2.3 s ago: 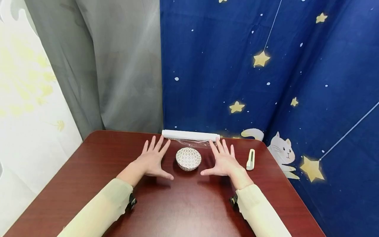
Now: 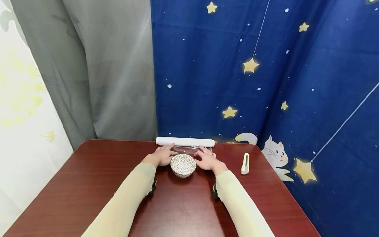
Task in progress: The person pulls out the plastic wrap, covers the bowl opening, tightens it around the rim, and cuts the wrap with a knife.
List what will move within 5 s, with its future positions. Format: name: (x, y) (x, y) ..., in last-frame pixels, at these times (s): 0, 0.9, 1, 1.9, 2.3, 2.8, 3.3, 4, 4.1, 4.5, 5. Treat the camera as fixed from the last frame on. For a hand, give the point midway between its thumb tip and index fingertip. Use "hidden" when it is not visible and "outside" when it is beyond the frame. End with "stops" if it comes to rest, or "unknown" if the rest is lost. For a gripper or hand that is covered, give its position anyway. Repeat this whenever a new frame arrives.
white roll of plastic wrap: (185, 142) (185, 141) (184, 142) (181, 144) (179, 145) (177, 145) (177, 145) (179, 146) stops
left hand: (174, 156) (171, 147) (171, 146) (162, 142) (162, 145) (161, 144) (157, 140) stops
right hand: (190, 159) (193, 145) (193, 144) (195, 145) (196, 150) (196, 146) (196, 142) (198, 143) (199, 146) (197, 151) (199, 144)

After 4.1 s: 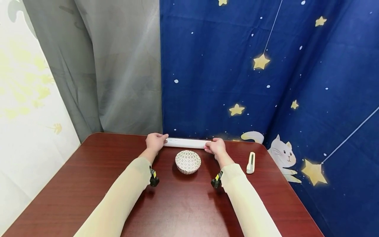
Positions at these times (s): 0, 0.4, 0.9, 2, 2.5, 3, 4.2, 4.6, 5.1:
white roll of plastic wrap: (184, 143) (185, 144) (185, 143) (186, 146) (187, 148) (187, 150) stops
left hand: (163, 137) (160, 139) (161, 138) (162, 132) (162, 130) (161, 129) (160, 132) (160, 135) (158, 140)
right hand: (204, 143) (202, 149) (204, 142) (209, 135) (212, 133) (214, 132) (218, 139) (220, 142) (220, 152)

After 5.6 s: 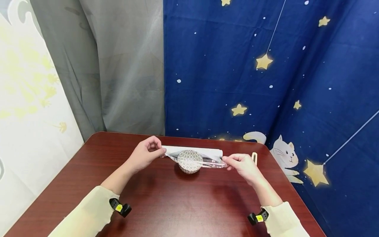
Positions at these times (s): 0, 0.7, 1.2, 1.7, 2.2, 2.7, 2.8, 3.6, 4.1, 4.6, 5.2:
left hand: (160, 151) (169, 163) (172, 173) (172, 173) (171, 171) (170, 168) (171, 168) (172, 163) (172, 160) stops
right hand: (220, 162) (208, 171) (205, 173) (202, 173) (199, 174) (200, 171) (199, 170) (200, 167) (198, 164) stops

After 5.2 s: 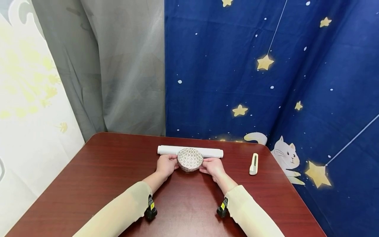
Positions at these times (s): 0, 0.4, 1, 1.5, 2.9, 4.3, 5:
white roll of plastic wrap: (191, 151) (191, 151) (191, 151) (191, 151) (192, 154) (197, 151) (203, 153)
left hand: (174, 159) (174, 162) (176, 166) (181, 169) (186, 166) (184, 167) (182, 166)
right hand: (197, 163) (195, 165) (194, 170) (194, 170) (195, 173) (209, 155) (214, 161)

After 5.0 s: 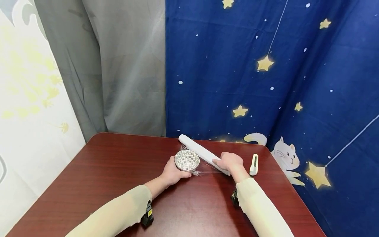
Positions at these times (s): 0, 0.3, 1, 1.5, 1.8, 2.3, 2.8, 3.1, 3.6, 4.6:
white roll of plastic wrap: (203, 153) (205, 155) (208, 164) (209, 165) (209, 165) (211, 165) (210, 165) (211, 165) (215, 165) (222, 166)
left hand: (182, 166) (179, 165) (177, 161) stops
right hand: (215, 162) (214, 165) (208, 177) (207, 179) (207, 179) (210, 180) (210, 169) (205, 159) (211, 161) (217, 161)

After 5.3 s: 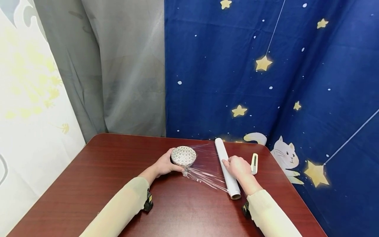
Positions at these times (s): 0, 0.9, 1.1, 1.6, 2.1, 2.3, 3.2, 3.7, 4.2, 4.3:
right hand: (223, 164) (227, 161) (228, 160) (227, 162) (228, 162) (229, 162) (229, 162) (229, 163) (245, 159) (250, 161)

